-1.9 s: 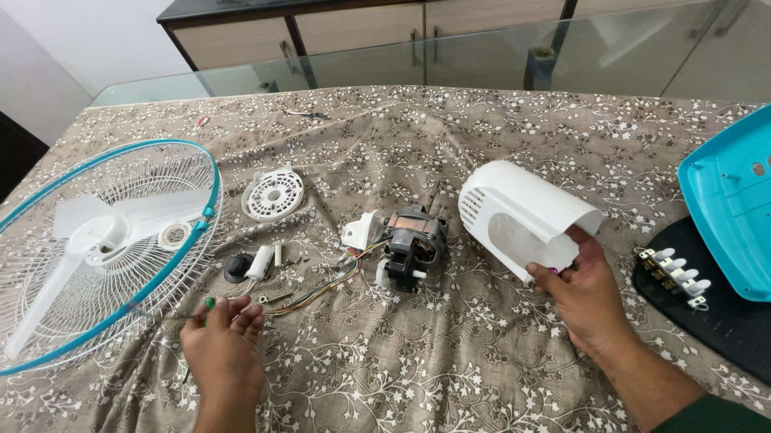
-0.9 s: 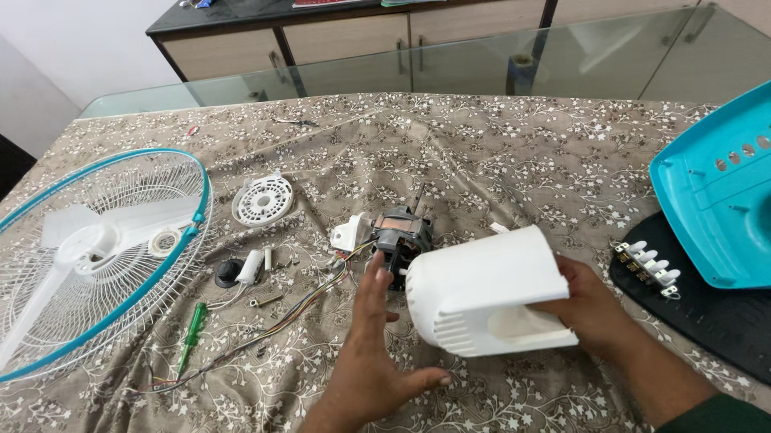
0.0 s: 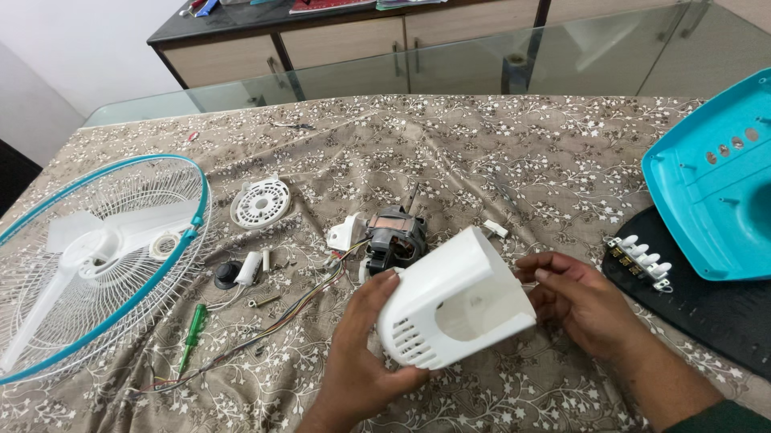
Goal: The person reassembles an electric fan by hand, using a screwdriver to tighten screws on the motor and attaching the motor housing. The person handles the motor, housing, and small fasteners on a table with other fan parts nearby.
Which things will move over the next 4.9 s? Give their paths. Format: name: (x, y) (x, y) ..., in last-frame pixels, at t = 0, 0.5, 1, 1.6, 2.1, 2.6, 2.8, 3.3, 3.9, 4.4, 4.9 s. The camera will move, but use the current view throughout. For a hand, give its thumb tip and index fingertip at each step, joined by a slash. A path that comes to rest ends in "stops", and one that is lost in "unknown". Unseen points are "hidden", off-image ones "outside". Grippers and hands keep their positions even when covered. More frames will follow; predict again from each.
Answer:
white plastic motor housing: (453, 301) (464, 295) (472, 302) (473, 288) (349, 264) (279, 278) (361, 280) (500, 266) (498, 271) (493, 272) (472, 312)
fan motor with bracket and wires: (394, 239) (394, 239) (394, 239) (394, 239) (394, 239) (394, 239) (394, 239) (394, 239) (393, 239) (390, 241) (382, 224)
left hand: (429, 372)/(395, 276) (441, 358)/(403, 280) (388, 290)/(447, 319) (477, 375)/(414, 263) (270, 308)/(333, 274) (222, 339)/(274, 292) (383, 349)/(310, 299) (425, 321)/(397, 284) (421, 268)/(355, 223) (397, 258)/(363, 235) (387, 244)/(349, 222)
right hand: (545, 276)/(525, 271) (528, 317)/(534, 230) (544, 302)/(509, 264) (531, 263)/(503, 266) (511, 289)/(493, 261) (472, 303)/(460, 285) (460, 322)/(459, 270) (533, 287)/(495, 265) (554, 283)/(490, 264) (547, 288)/(489, 262) (507, 351)/(483, 281)

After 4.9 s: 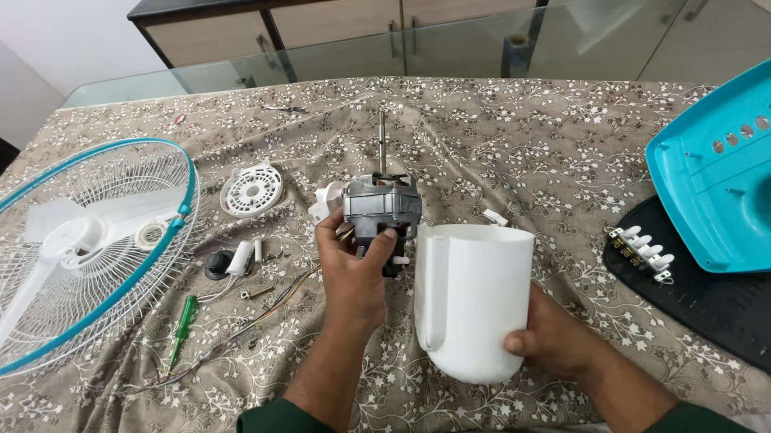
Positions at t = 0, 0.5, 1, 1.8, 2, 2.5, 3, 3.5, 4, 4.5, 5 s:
white plastic motor housing: (473, 301) (444, 327) (445, 319) (440, 322) (443, 312) (459, 318) (469, 322) (472, 309) (473, 297) (459, 291) (463, 285)
fan motor with bracket and wires: (382, 210) (382, 208) (405, 220) (421, 228) (425, 228) (447, 227) (480, 235) (492, 221) (513, 220) (524, 246) (522, 255)
left hand: (387, 231)/(347, 208) (383, 236)/(343, 193) (341, 269)/(363, 210) (350, 281)/(384, 227) (363, 279)/(387, 234) (421, 252)/(414, 224) (457, 246)/(446, 213) (391, 268)/(403, 263) (438, 327)/(399, 281) (411, 318)/(388, 243) (409, 297)/(401, 232)
right hand: (510, 340)/(484, 269) (464, 383)/(466, 269) (462, 342)/(463, 276) (456, 337)/(457, 286) (463, 326)/(466, 278) (514, 252)/(485, 260) (495, 223)/(465, 242) (519, 220)/(478, 230) (543, 223)/(495, 228) (549, 249)/(505, 236) (540, 244)/(508, 229)

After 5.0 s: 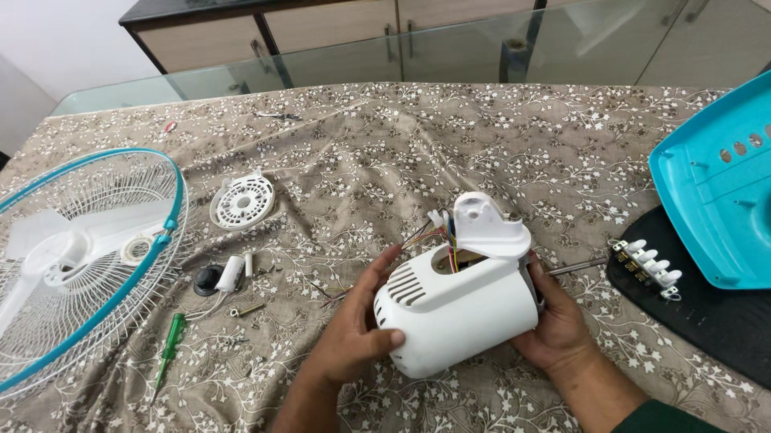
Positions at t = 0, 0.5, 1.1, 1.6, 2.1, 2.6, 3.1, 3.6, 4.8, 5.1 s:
white plastic motor housing: (458, 309) (460, 331) (453, 318) (440, 308) (434, 310) (424, 293) (420, 276) (416, 265) (407, 265) (407, 265)
fan motor with bracket and wires: (520, 274) (527, 284) (520, 278) (510, 285) (497, 289) (493, 276) (487, 259) (480, 250) (473, 250) (473, 250)
left hand: (399, 329)/(394, 252) (405, 243)/(424, 202) (378, 325)/(369, 247) (419, 365)/(382, 266) (398, 355)/(382, 257) (385, 318)/(366, 246) (364, 292)/(353, 243) (366, 290)/(345, 245) (245, 282)/(248, 272) (222, 288)/(242, 244)
right hand: (538, 264)/(506, 247) (536, 263)/(497, 257) (536, 261)/(505, 253) (524, 263)/(491, 255) (493, 274)/(478, 276) (503, 264)/(493, 273) (489, 260)/(474, 262) (491, 258)/(479, 242) (411, 352)/(417, 350) (381, 369)/(384, 358)

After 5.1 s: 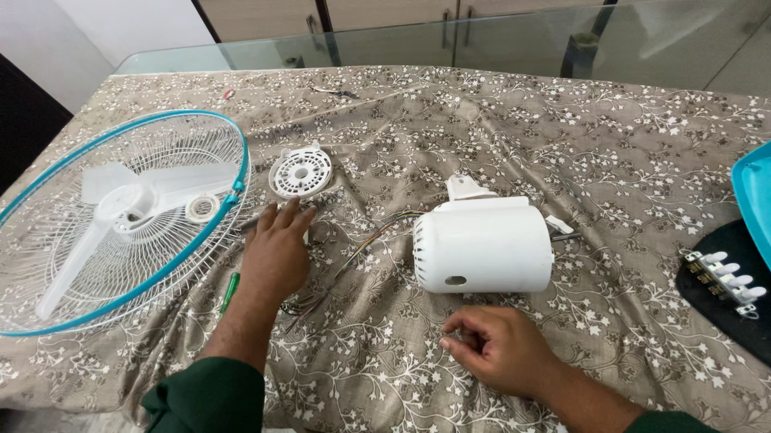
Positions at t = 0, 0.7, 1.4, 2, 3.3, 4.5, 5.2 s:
white plastic motor housing: (483, 247) (483, 247) (483, 247) (488, 239) (472, 228) stops
fan motor with bracket and wires: (553, 239) (553, 239) (553, 239) (480, 182) (453, 180) (540, 220) (538, 222)
small white oscillation knob: (314, 231) (309, 224) (393, 254) (404, 278) (413, 271) (414, 289) (438, 286)
left hand: (293, 248)/(313, 208) (315, 227)/(312, 200) (381, 250)/(401, 245) (423, 271)/(415, 274) (472, 274)/(416, 238) (424, 290)/(428, 292) (447, 289)/(457, 284)
right hand: (447, 345)/(449, 335) (445, 347)/(449, 334) (527, 294)/(570, 269) (547, 260)/(544, 221) (520, 241)/(508, 215) (528, 291)/(533, 286) (565, 207)/(540, 205)

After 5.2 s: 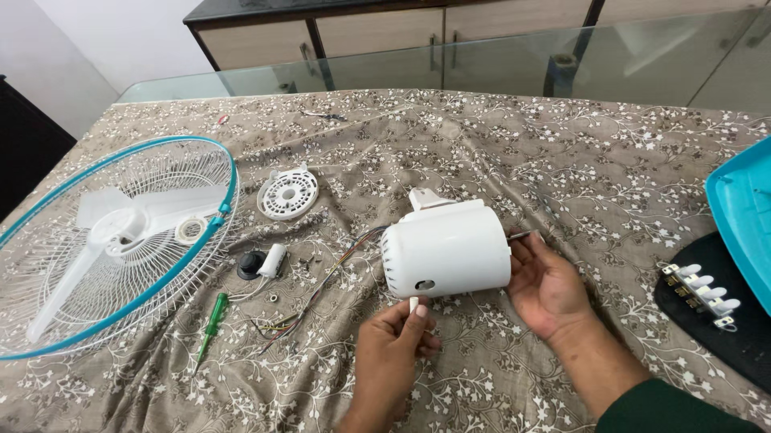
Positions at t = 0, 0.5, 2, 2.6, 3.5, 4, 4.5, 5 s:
fan motor with bracket and wires: (511, 239) (510, 241) (514, 243) (511, 240) (426, 203) (515, 242) stops
small white oscillation knob: (413, 306) (426, 307) (427, 296) (426, 292) (440, 302) stops
left hand: (421, 308)/(431, 303) (433, 314)/(435, 306) (437, 301)/(388, 290) (443, 311)/(408, 250) (456, 327)/(387, 243) (456, 333)/(389, 243) (449, 326)/(386, 243) (445, 342)/(386, 243)
right hand: (535, 225)/(512, 223) (521, 235)/(512, 234) (525, 238)/(520, 237) (524, 237)/(515, 235) (517, 226)/(504, 226) (540, 241)/(544, 238) (436, 322)/(447, 314) (449, 305)/(430, 320)

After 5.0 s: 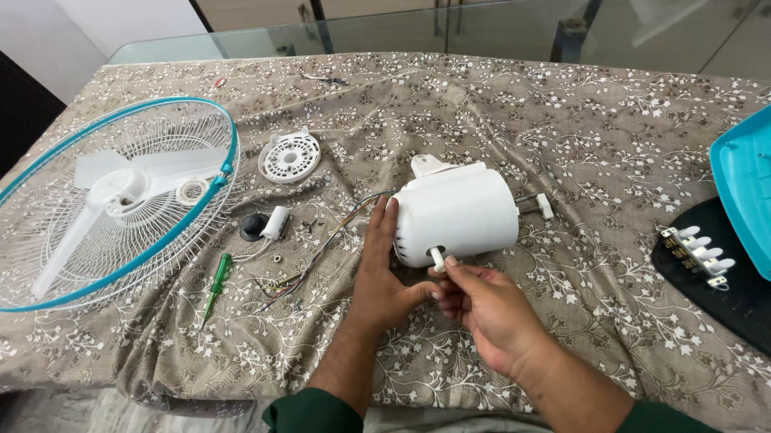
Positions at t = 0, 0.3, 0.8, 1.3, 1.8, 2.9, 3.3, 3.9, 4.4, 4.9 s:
fan motor with bracket and wires: (519, 201) (518, 201) (517, 201) (519, 204) (520, 203) (520, 202) (521, 203) (519, 205) (446, 162) (446, 163)
small white oscillation knob: (437, 259) (435, 259) (435, 258) (436, 259) (432, 258) (435, 258) (436, 258) (434, 259) (433, 243) (451, 270)
left hand: (448, 295)/(392, 199) (443, 283)/(390, 201) (438, 274)/(390, 199) (435, 274)/(390, 200) (438, 278)/(391, 200) (428, 277)/(394, 200) (419, 279)/(394, 200) (450, 286)/(388, 198) (427, 258)/(390, 204) (420, 252)/(396, 204)
right hand: (452, 262)/(433, 276) (449, 261)/(443, 276) (454, 256)/(441, 275) (449, 260)/(432, 280) (435, 264)/(431, 278) (444, 257)/(438, 278) (431, 267)/(446, 272) (527, 208)/(523, 194) (505, 219)/(498, 207) (512, 222)/(489, 211)

